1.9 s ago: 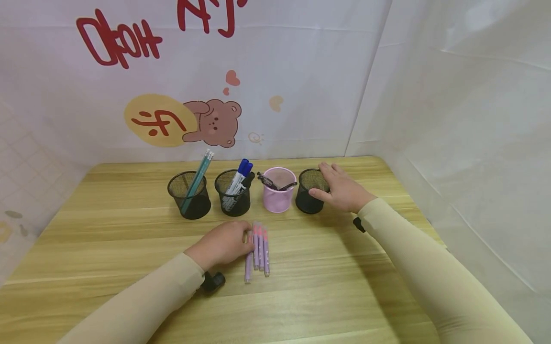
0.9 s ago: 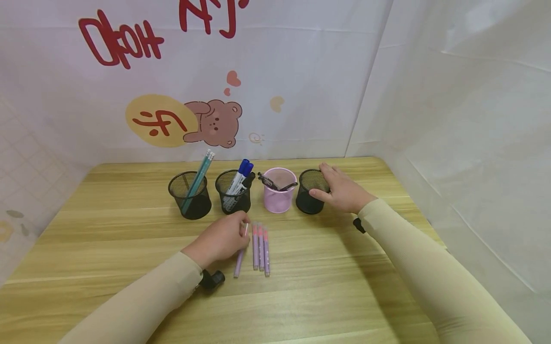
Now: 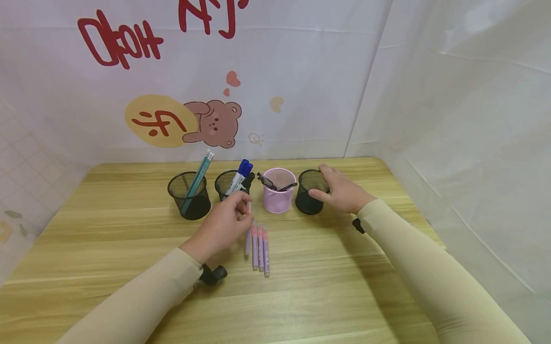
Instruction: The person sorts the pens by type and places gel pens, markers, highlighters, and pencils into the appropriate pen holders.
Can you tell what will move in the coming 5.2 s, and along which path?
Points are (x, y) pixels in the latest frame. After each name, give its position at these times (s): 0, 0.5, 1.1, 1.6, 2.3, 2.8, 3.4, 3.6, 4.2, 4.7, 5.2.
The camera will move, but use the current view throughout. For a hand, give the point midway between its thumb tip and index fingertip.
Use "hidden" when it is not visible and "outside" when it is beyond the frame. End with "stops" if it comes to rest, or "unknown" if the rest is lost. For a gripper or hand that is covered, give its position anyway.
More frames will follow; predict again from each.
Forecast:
purple highlighter with pink cap: (249, 232) (254, 221) (265, 205) (270, 186) (283, 177) (291, 178) (295, 180) (297, 181) (311, 189) stops
left hand: (252, 210) (253, 201) (256, 187) (259, 175) (271, 170) (280, 171) (287, 174) (289, 176) (288, 179) (282, 182) (272, 188)

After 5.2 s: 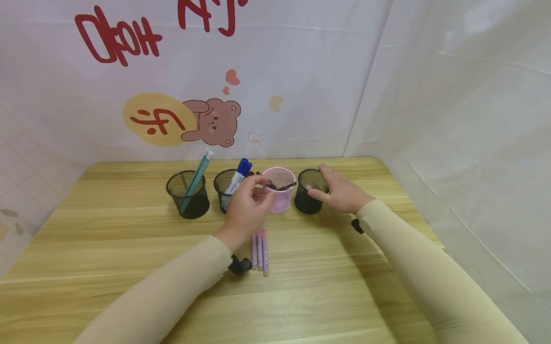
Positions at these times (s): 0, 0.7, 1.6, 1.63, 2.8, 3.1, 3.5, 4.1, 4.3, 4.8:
purple highlighter with pink cap: (254, 250) (254, 250) (254, 250) (254, 250) (242, 251) (241, 251) (243, 245) (250, 237) (252, 235) (258, 228)
left hand: (272, 188) (259, 206) (255, 225) (255, 225) (250, 233) (251, 231) (254, 224) (260, 212) (261, 209) (263, 205)

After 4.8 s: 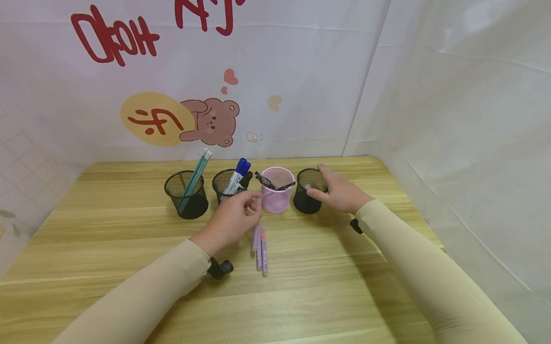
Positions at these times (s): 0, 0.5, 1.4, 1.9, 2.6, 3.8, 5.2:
purple highlighter with pink cap: (257, 228) (262, 218) (272, 203) (273, 193) (282, 177) (294, 180) (314, 189)
left hand: (262, 205) (265, 200) (269, 187) (267, 180) (274, 171) (283, 174) (285, 183)

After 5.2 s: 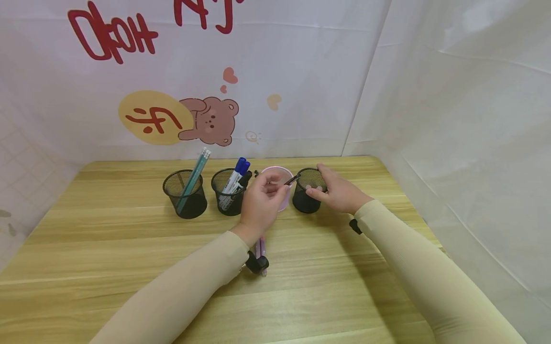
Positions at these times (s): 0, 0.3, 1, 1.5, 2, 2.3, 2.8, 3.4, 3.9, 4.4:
purple highlighter with pink cap: (258, 247) (258, 247) (258, 247) (258, 247) (258, 247) (258, 247) (258, 247) (257, 248) (254, 247) (244, 250)
left hand: (285, 182) (281, 184) (267, 194) (259, 201) (255, 210) (256, 218) (260, 227) (260, 229) (258, 230) (253, 231)

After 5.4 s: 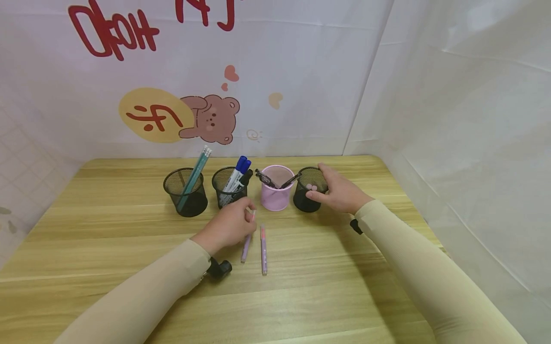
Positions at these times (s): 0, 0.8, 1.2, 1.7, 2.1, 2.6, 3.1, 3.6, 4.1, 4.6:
purple highlighter with pink cap: (249, 237) (253, 233) (258, 225) (263, 216) (268, 207) (271, 191) (274, 182) (279, 176) (286, 177) (295, 180)
left hand: (254, 217) (259, 209) (261, 202) (264, 196) (265, 191) (264, 180) (264, 174) (270, 171) (278, 172) (286, 173)

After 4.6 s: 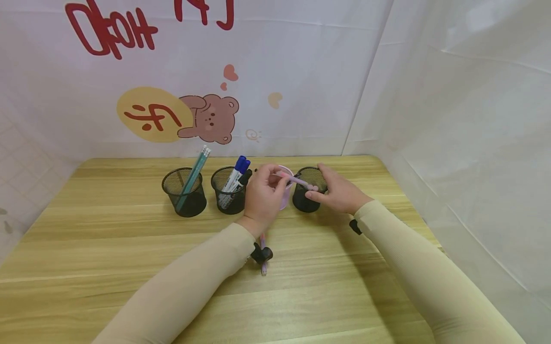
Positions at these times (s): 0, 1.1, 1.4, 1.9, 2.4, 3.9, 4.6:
purple highlighter with pink cap: (294, 180) (314, 183) stops
left hand: (286, 173) (291, 180) (292, 182) (284, 191) (276, 204) (264, 235) (265, 235)

